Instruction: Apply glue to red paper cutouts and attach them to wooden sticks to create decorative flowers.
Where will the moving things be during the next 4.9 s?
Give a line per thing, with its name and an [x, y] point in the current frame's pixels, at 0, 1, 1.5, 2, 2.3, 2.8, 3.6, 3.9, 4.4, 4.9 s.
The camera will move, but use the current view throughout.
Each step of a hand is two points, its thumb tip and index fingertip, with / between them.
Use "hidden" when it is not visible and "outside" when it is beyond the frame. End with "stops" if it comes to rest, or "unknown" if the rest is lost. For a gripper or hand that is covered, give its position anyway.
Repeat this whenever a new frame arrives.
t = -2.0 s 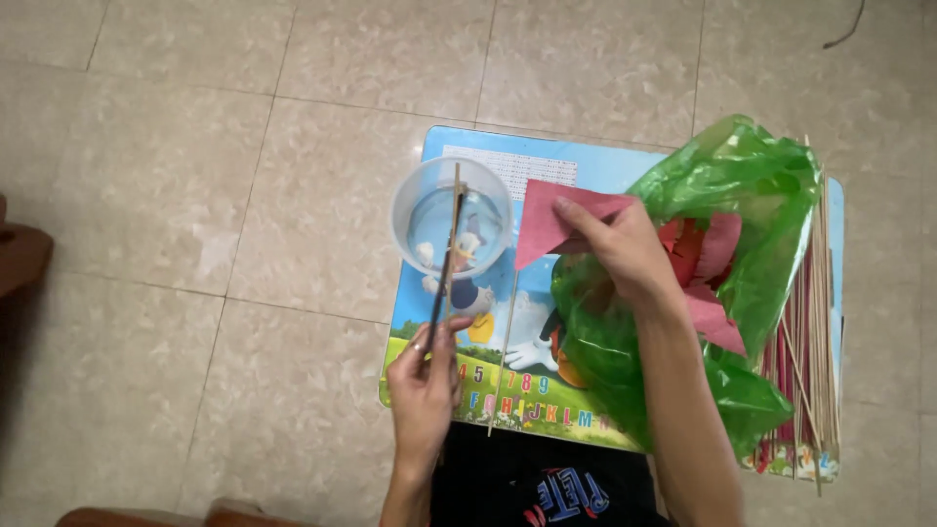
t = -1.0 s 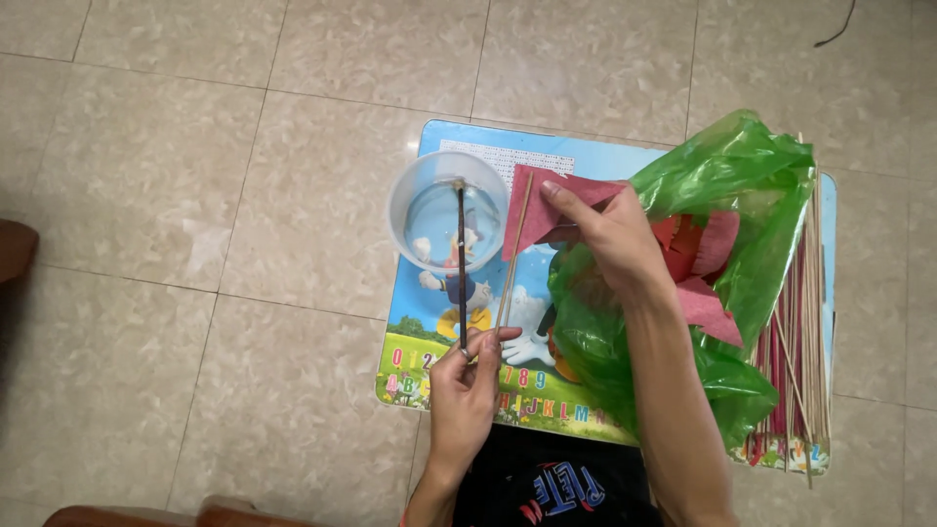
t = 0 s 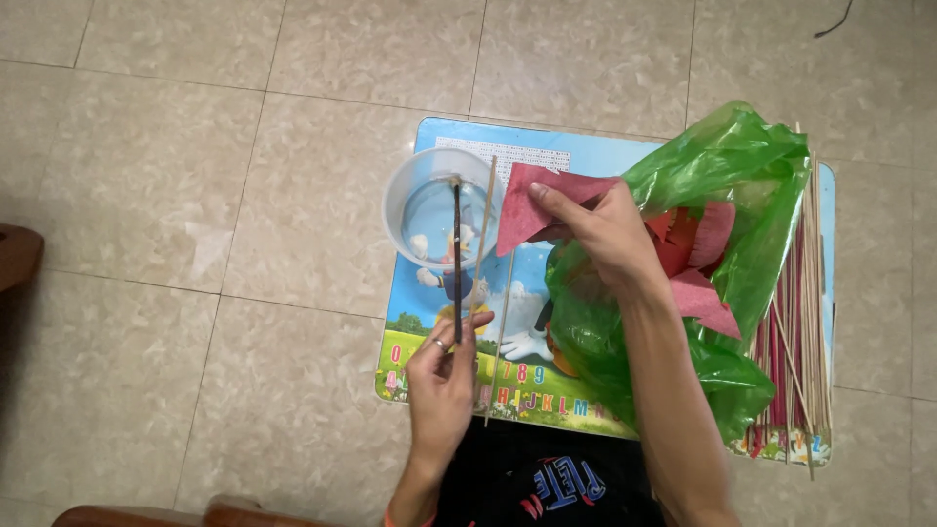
thin wooden stick: [476, 285] [497, 294] [499, 292] [505, 289] [505, 289] [507, 286] [519, 291] [529, 295] [543, 348] [563, 352]
red triangular paper cutout: [537, 202] [535, 203] [539, 206] [542, 195] [542, 195] [538, 188] [554, 193] [567, 202] [559, 256] [574, 251]
left hand: [471, 328]/[490, 320] [491, 338]/[508, 324] [492, 338]/[514, 327] [499, 338]/[519, 325] [501, 340]/[523, 328] [503, 338]/[524, 324] [512, 342]/[535, 327] [441, 400]/[462, 390] [523, 302]/[530, 276] [510, 284]/[544, 265]
right hand: [537, 191]/[532, 188] [537, 193]/[526, 190] [610, 200]/[566, 214] [564, 222]/[548, 215] [563, 217]/[542, 218] [535, 239]/[528, 209] [536, 247]/[541, 225] [554, 256]/[553, 221] [558, 307]/[548, 276] [571, 301]/[561, 267]

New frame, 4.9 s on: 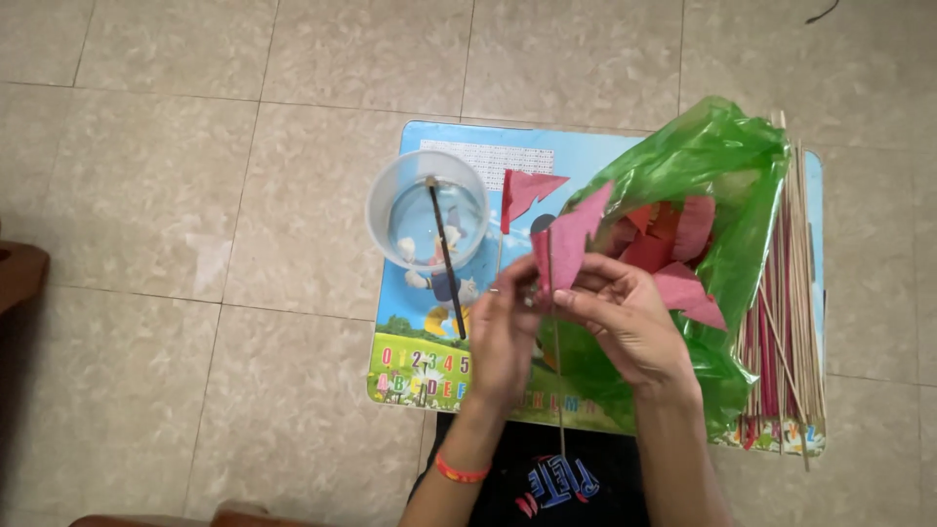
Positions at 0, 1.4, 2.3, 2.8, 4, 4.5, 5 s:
thin wooden stick: [558, 346] [554, 330] [556, 335] [551, 334] [536, 336] stops
red triangular paper cutout: [567, 243] [518, 221] [519, 223] [511, 225] [498, 229] stops
left hand: [502, 279]/[537, 258] [502, 258]/[499, 241] [511, 272]/[510, 252] [463, 248]/[497, 245] [471, 248]/[474, 239] [478, 246]/[481, 244] [470, 244]/[477, 243]
right hand: [565, 294]/[555, 259] [543, 315]/[533, 296] [540, 311]/[528, 298] [539, 316]/[523, 300] [503, 294]/[505, 285] stops

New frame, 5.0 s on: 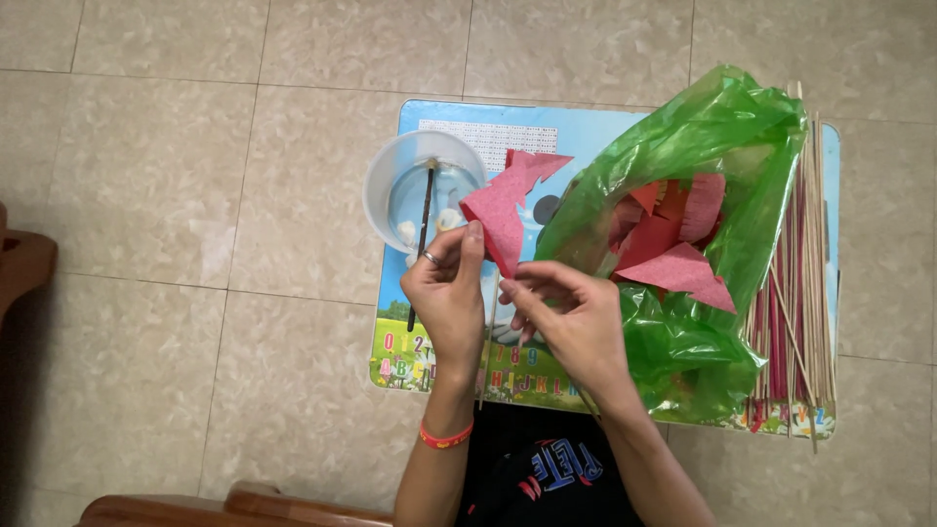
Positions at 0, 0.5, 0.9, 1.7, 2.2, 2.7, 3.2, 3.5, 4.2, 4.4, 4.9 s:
thin wooden stick: [540, 328] [541, 335] [536, 334] [531, 323] [529, 292] [498, 271] [523, 260] [520, 261] [520, 273] stops
red triangular paper cutout: [499, 214] [501, 219] [506, 221] [514, 222] [555, 187] [538, 171] stops
thin wooden stick: hidden hidden hidden hidden hidden hidden hidden hidden [775, 297] [864, 293] [603, 353]
left hand: [473, 232]/[480, 231] [471, 224]/[475, 217] [477, 224]/[482, 224] [478, 221]/[481, 215] [516, 310]/[513, 282] [491, 279]/[490, 269] [520, 266]/[516, 256] [518, 267]/[510, 251] [511, 331]/[514, 316] [527, 346]/[532, 331] [583, 369]/[597, 335]
right hand: [514, 286]/[508, 275] [512, 288]/[504, 279] [506, 291]/[502, 283] [510, 280]/[502, 281] [531, 253]/[526, 256] [559, 243]/[548, 235] [594, 272]/[578, 266] [739, 311]/[718, 300] [791, 332]/[802, 336] [825, 359]/[831, 359] [621, 437]/[621, 413]

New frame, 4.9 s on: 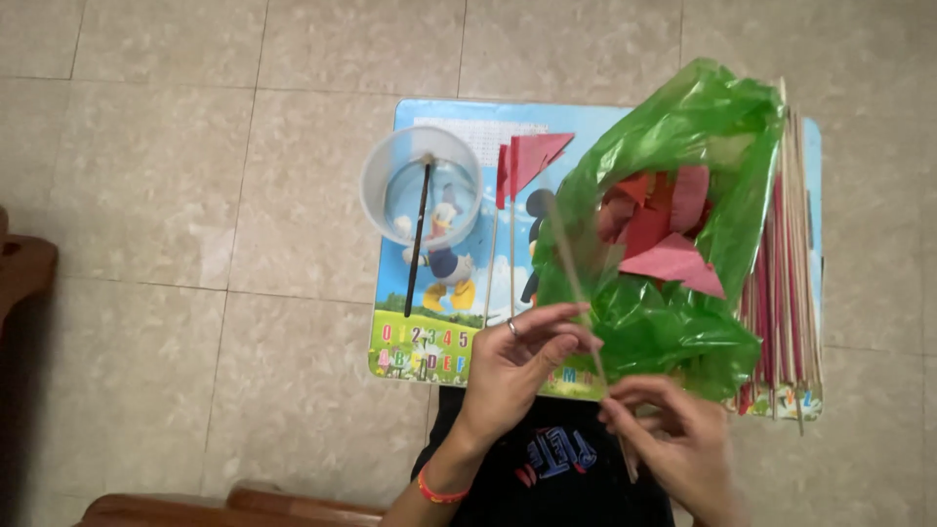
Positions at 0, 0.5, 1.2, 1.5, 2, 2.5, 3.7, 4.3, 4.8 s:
thin wooden stick: [591, 334] [418, 354] [429, 299] [428, 298] [430, 295] [425, 296] [506, 256] [569, 237] [631, 217]
dark-handled glue brush: [417, 236] [417, 236] [516, 222] [515, 234] [516, 236] [519, 239] [452, 223] stops
fringed red paper strip: [690, 198] [690, 198] [690, 198] [690, 198] [690, 198] [690, 198] [698, 201] [563, 250] [572, 271]
left hand: [569, 340]/[582, 308] [398, 361]/[416, 339] [426, 314]/[438, 295] [426, 312]/[434, 294] [430, 312]/[432, 293] [428, 311]/[427, 292] [498, 319]/[508, 288] [569, 314]/[556, 274] [534, 296]/[523, 264]
right hand: [610, 414]/[610, 391] [423, 304]/[401, 244] [548, 221]/[524, 219] [552, 235]/[529, 232] [554, 238]/[531, 236] [559, 241]/[534, 239] [697, 202]/[711, 191] [557, 299]/[568, 257] [596, 280]/[594, 267]

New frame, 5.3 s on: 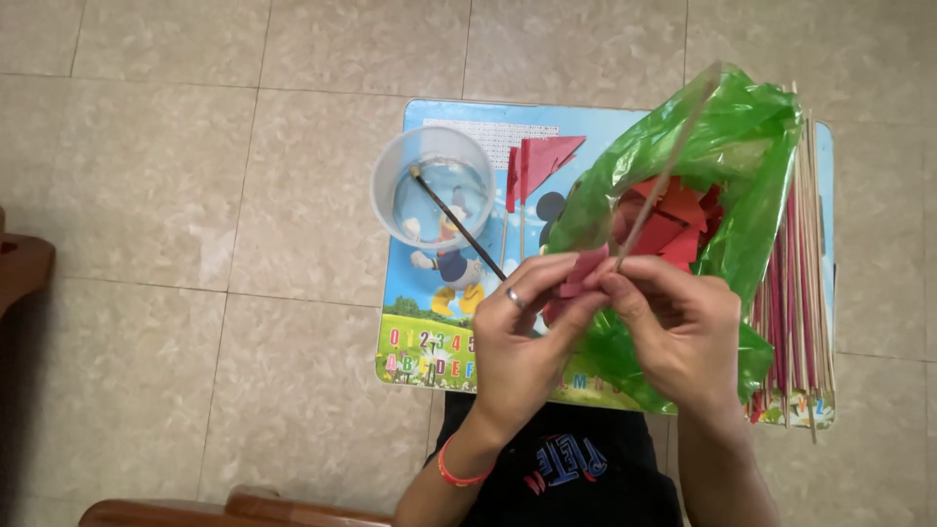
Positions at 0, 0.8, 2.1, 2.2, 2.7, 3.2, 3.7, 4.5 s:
thin wooden stick: [644, 214] [623, 320] [615, 332] [614, 333] [613, 343] [613, 347] [624, 353] [610, 346]
fringed red paper strip: [580, 283] [517, 273] [531, 284] [533, 283] [540, 320] [563, 297] [584, 312] [588, 322]
left hand: [597, 299]/[591, 261] [511, 245]/[528, 223] [499, 272]/[537, 253] [496, 275]/[532, 254] [529, 288]/[538, 269] [536, 278]/[533, 262] [539, 302]/[533, 284] [522, 333]/[522, 308]
right hand: [610, 276]/[600, 267] [629, 339]/[613, 317] [623, 349]/[611, 323] [622, 352]/[610, 328] [620, 356]/[605, 332] [611, 356]/[604, 330] [536, 351]/[648, 266] [570, 333]/[571, 315]

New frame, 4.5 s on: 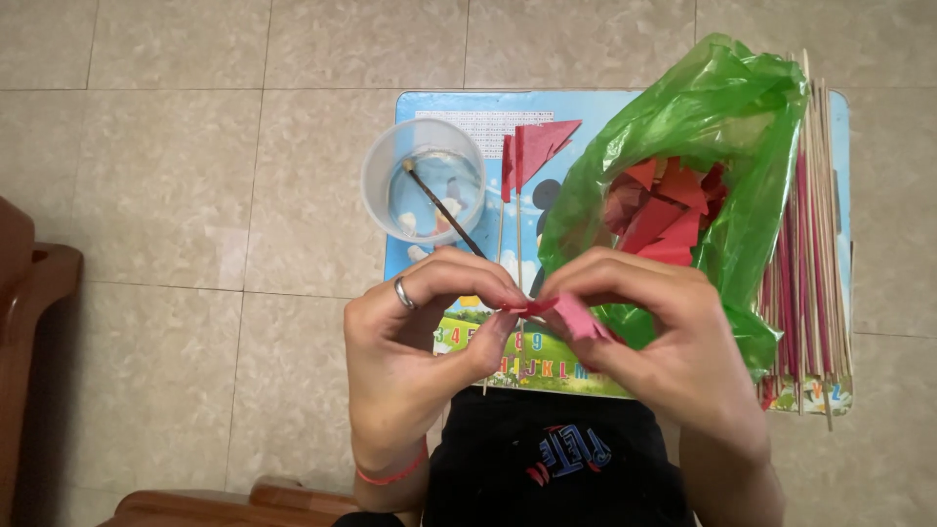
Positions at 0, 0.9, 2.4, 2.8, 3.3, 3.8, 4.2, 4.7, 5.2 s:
thin wooden stick: [600, 334] [599, 324] [595, 332] [584, 312] [587, 296] [585, 299] [585, 304] [582, 303] [577, 306]
fringed red paper strip: [564, 313] [553, 299] [489, 281] [499, 276] [501, 241] [492, 244] [490, 232] [494, 233] [502, 240]
left hand: [509, 324]/[505, 298] [519, 287]/[507, 266] [481, 269]/[486, 252] [493, 279]/[489, 252] [496, 262]/[485, 251] [477, 261]/[465, 194] [505, 261]/[502, 253] [515, 263]/[501, 253] [525, 266]/[514, 251]
right hand: [562, 322]/[562, 303] [547, 308]/[556, 285] [637, 354]/[614, 335] [616, 343]/[605, 326] [612, 336]/[608, 318] [615, 341]/[601, 327] [615, 343]/[606, 329] [623, 348]/[610, 347] [607, 356]/[607, 343]

